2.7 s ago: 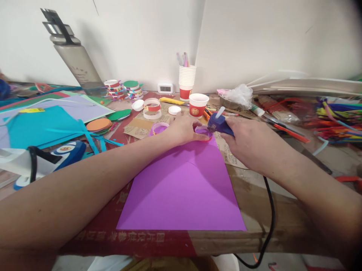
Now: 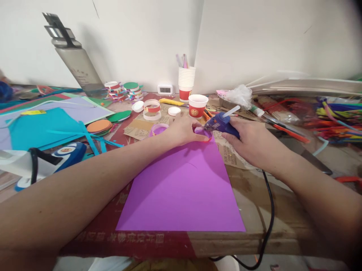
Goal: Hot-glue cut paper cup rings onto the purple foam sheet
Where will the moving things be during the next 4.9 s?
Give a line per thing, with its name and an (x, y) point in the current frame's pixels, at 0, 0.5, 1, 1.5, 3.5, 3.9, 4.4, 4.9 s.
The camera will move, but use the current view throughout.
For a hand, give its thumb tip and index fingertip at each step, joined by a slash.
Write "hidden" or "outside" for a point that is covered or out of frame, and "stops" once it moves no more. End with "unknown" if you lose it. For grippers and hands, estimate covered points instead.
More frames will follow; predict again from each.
blue hot glue gun: (221, 123) (222, 123) (222, 123) (224, 121) (220, 123) (221, 125) (224, 122) (227, 119)
left hand: (209, 139)/(202, 136) (208, 138)/(201, 133) (208, 138)/(200, 132) (208, 138)/(202, 135) (209, 138)/(202, 137) (208, 138)/(202, 136) (210, 139)/(199, 136) (193, 121)/(187, 123)
right hand: (224, 132)/(220, 128) (225, 131)/(221, 129) (224, 132)/(220, 129) (227, 130)/(220, 128) (224, 132)/(220, 129) (225, 132)/(219, 128) (228, 130)/(226, 130) (229, 127)/(229, 129)

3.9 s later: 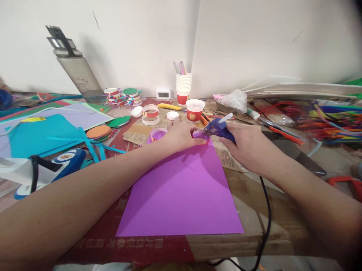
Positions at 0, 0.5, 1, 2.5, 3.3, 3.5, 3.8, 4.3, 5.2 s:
blue hot glue gun: (218, 129) (221, 126) (223, 123) (206, 129) (202, 121) (208, 120) (206, 122) (198, 128) (197, 129)
left hand: (205, 142)/(200, 139) (208, 143)/(197, 140) (191, 125)/(185, 127) (182, 144)/(180, 132) (182, 144)/(180, 133) (183, 144)/(180, 133) (182, 143)/(179, 132) (183, 143)/(180, 134) (184, 143)/(181, 136)
right hand: (222, 136)/(216, 132) (224, 134)/(223, 133) (225, 131)/(226, 133) (207, 139)/(205, 140) (203, 130)/(201, 132) (208, 128)/(207, 127) (207, 131)/(206, 131) (199, 137)/(198, 136) (197, 137)/(198, 136)

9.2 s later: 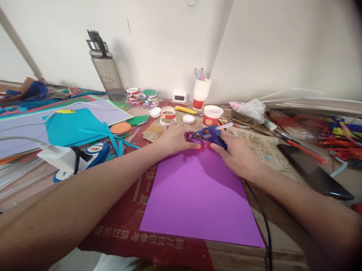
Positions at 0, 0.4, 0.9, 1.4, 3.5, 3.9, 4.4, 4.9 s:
blue hot glue gun: (210, 135) (210, 135) (214, 136) (213, 136) (216, 137) (220, 134) (221, 132) (226, 128)
right hand: (212, 143)/(211, 143) (212, 143)/(212, 144) (217, 142)/(215, 141) (216, 143)/(214, 143) (220, 145)/(216, 142) (221, 142)/(220, 140) (222, 141)/(225, 145) (226, 138)/(223, 135)

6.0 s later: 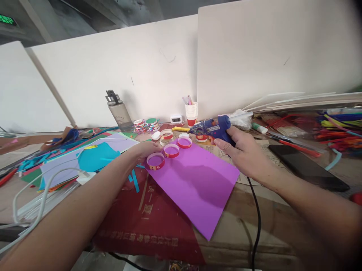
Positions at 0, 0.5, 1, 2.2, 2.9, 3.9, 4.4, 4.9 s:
blue hot glue gun: (217, 128) (211, 136) (212, 134) (218, 129) (219, 127) (218, 129) (224, 128) (227, 132)
purple foam sheet: (196, 177) (211, 177) (216, 176) (194, 172) (191, 167) (202, 162) (207, 160) (207, 160)
red paper cup ring: (184, 142) (188, 149) (193, 147) (163, 152) (162, 152) (175, 155) (181, 157) (181, 157)
red paper cup ring: (171, 151) (181, 161) (186, 159) (166, 167) (166, 168) (186, 167) (197, 166) (197, 166)
red paper cup ring: (156, 161) (173, 177) (178, 175) (168, 190) (172, 189) (201, 182) (216, 179) (216, 179)
shortened red and white paper cup: (201, 135) (201, 135) (201, 135) (201, 135) (199, 127) (195, 127) stops
left hand: (170, 151)/(163, 153) (178, 162)/(165, 166) (183, 152)/(176, 156) (158, 164)/(156, 165) (160, 167)/(157, 165) unknown
right hand: (216, 139)/(213, 133) (211, 145)/(208, 139) (212, 144)/(208, 139) (216, 140)/(212, 133) (217, 138)/(216, 137) (217, 140)/(215, 138) (221, 138)/(222, 140) (224, 140)/(225, 143)

